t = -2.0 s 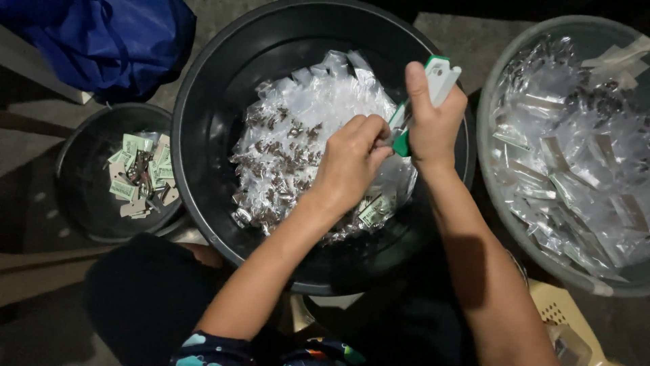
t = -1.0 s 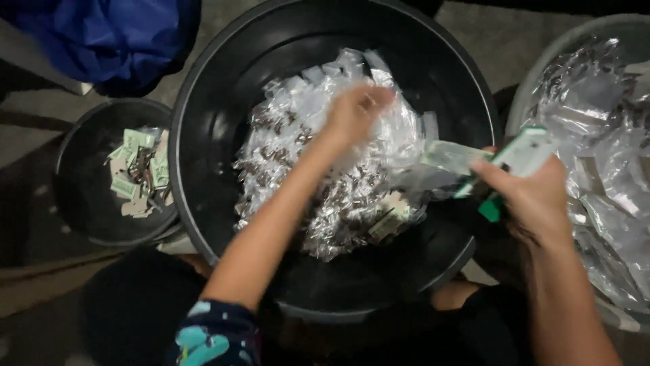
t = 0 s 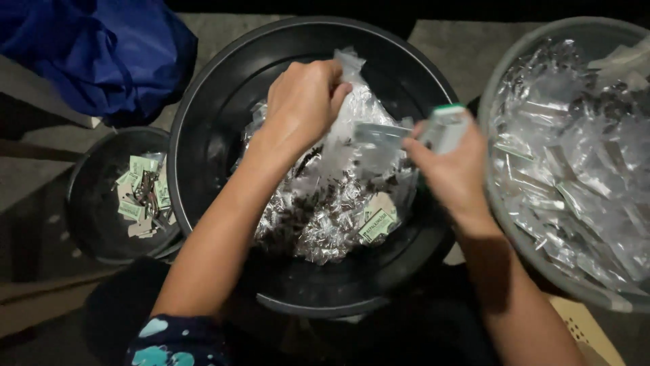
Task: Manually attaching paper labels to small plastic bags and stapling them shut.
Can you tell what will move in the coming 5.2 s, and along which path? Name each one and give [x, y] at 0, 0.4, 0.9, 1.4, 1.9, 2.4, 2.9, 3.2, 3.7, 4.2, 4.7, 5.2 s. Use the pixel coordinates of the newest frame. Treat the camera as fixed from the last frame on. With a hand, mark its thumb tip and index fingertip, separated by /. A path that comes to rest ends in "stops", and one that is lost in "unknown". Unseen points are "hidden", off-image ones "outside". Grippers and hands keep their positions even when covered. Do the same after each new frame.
green and white stapler: [439, 132] [480, 112] [490, 129] [482, 122] [446, 110] [439, 116] [455, 118] [431, 120] [472, 107] [428, 134] [427, 136] [425, 142]
bunch of clear packets with paper label: [371, 150] [401, 145] [410, 174] [387, 165] [392, 181] [381, 176] [371, 159] [389, 178] [369, 166] [376, 146] [369, 156] [369, 162]
left hand: [345, 88]/[326, 102] [424, 176]/[395, 153] [424, 159]/[436, 145] [389, 146]/[381, 135] [400, 164]/[393, 150] [379, 155]/[373, 155] [349, 142]/[352, 143] [380, 154]/[374, 157] [357, 153]/[353, 151] [408, 189]/[356, 106] [352, 140]/[358, 123] [345, 106]/[345, 59]
right hand: [405, 140]/[427, 124] [434, 117]/[463, 99] [432, 137]/[466, 119] [472, 94]/[475, 93] [435, 77]/[442, 114] [441, 81]/[440, 119] [432, 100]/[445, 99] [432, 92]/[424, 114] [488, 65]/[468, 80] [389, 145]/[412, 131] [397, 155]/[418, 142] [395, 159]/[411, 140]

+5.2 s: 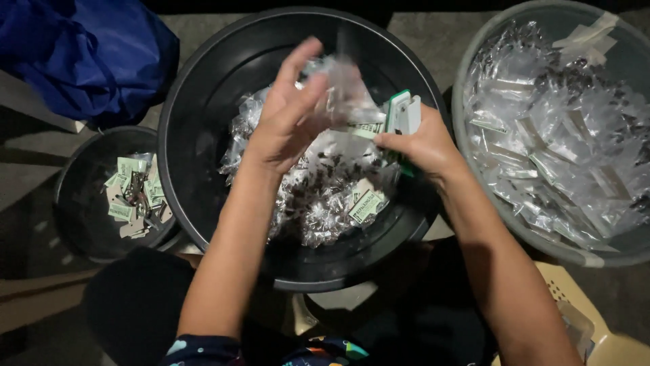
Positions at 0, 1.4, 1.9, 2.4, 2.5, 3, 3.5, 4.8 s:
green and white stapler: [402, 122] hidden hidden hidden [556, 120] [440, 103] [484, 104] [425, 96]
bunch of clear packets with paper label: hidden hidden hidden hidden hidden [400, 99] [437, 98] [362, 136]
left hand: [322, 84]/[319, 43] [361, 211]/[364, 181] [335, 196]/[340, 194] [354, 212]/[366, 199] [352, 211]/[366, 201] [376, 99]/[372, 100] [305, 124]/[307, 127] [362, 125]/[368, 105]

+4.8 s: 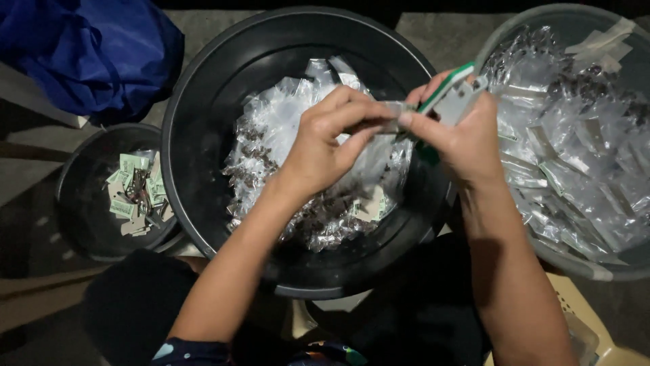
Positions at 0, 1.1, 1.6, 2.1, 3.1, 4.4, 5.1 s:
green and white stapler: [449, 104] [443, 111] [481, 101] [403, 104] [437, 99] [509, 99] [472, 116]
bunch of clear packets with paper label: [382, 142] [381, 148] [411, 116] [351, 132] [368, 147] [357, 149] [408, 122]
left hand: [384, 132]/[392, 112] [399, 127]/[396, 113] [285, 119]/[286, 114] [319, 84]/[310, 82] [362, 135]/[369, 117] [352, 136]/[361, 120] [277, 99]/[274, 98]
right hand: [401, 114]/[427, 92] [412, 118]/[419, 105] [441, 109]/[457, 97] [379, 109]/[401, 100] [393, 109]/[406, 99] [489, 76]/[502, 80] [435, 120]/[459, 112]

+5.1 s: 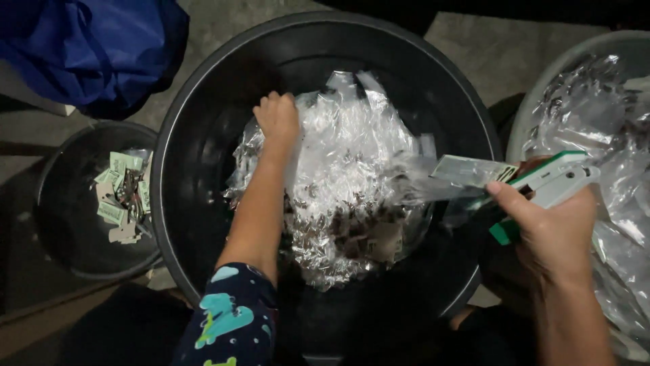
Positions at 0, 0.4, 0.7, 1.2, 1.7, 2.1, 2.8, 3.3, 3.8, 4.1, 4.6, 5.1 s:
green and white stapler: [538, 188] [518, 187] [460, 180] [551, 197] [538, 204] [528, 189] [487, 159] [470, 157] [513, 154] [474, 179] [446, 174] [454, 196]
bunch of clear packets with paper label: [452, 178] [432, 188] [378, 192] [436, 211] [441, 237] [428, 224] [417, 234] [413, 227] [376, 199] [397, 194] [390, 194] [392, 206]
left hand: [292, 107]/[289, 106] [295, 103]/[293, 100] [327, 105]/[351, 81] [466, 211]/[466, 117] [461, 218]/[492, 209] [438, 201]/[451, 189] [430, 215]/[422, 201] [421, 208]/[408, 204] [371, 182]/[349, 168] [414, 210]/[366, 142] [376, 184]/[381, 164] [410, 220]/[390, 128]
right hand: [489, 183]/[520, 178] [468, 186]/[486, 175] [417, 179]/[443, 172] [476, 185]/[515, 181] [464, 205]/[507, 186] [487, 181]/[518, 161] [487, 120]/[483, 158] [459, 127]/[463, 167] [462, 145]/[486, 138] [428, 183]/[454, 172] [428, 187]/[443, 174] [422, 205]/[424, 184]

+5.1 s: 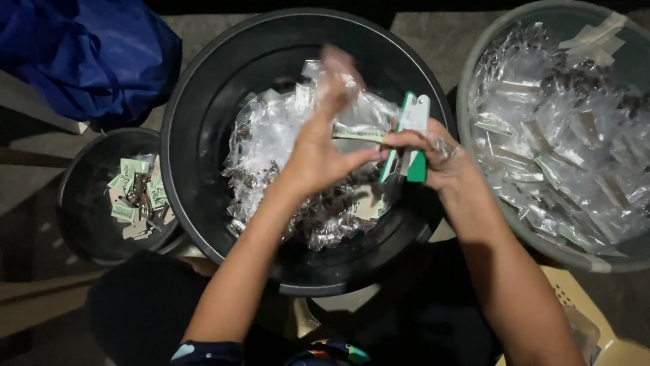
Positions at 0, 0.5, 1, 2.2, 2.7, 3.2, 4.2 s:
green and white stapler: [408, 134] [413, 131] [401, 133] [532, 99] [544, 106] [556, 112] [471, 88]
bunch of clear packets with paper label: [357, 144] [372, 168] [349, 180] [440, 152] hidden hidden hidden
left hand: [371, 150]/[339, 70] [374, 149]/[380, 134] [349, 114]/[345, 139] [398, 188]/[401, 159] [358, 203]/[369, 187] [368, 166]/[358, 179] [302, 120]/[306, 131]
right hand: [383, 144]/[384, 131] [381, 147]/[392, 135] [378, 155]/[389, 138] [445, 154]/[462, 126] unknown

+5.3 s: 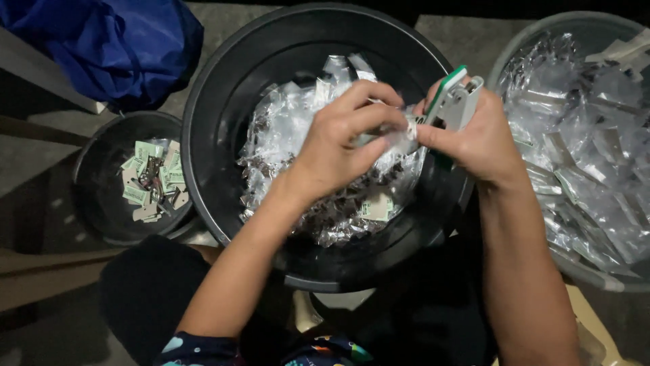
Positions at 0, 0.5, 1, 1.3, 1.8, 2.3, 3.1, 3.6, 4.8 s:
green and white stapler: [449, 107] [432, 116] [434, 117] [468, 90] [426, 105] [460, 107] [399, 111] [432, 102] [418, 99]
bunch of clear packets with paper label: [396, 142] [378, 142] [376, 148] [372, 148] [395, 173] [388, 125] [350, 140] [359, 133] [391, 169]
left hand: [398, 141]/[406, 125] [391, 164]/[392, 105] [390, 153]/[389, 127] [372, 136]/[365, 117] [397, 156]/[387, 149] [334, 79]/[343, 73] [322, 100]/[316, 106] [357, 112]/[342, 83] [389, 153]/[379, 146]
right hand: [410, 133]/[428, 105] [402, 141]/[411, 113] [393, 146]/[410, 120] [466, 74]/[468, 65] [420, 75]/[424, 104] [419, 116]/[440, 102] [372, 123]/[391, 102] [385, 108]/[408, 92] [402, 73]/[415, 106]

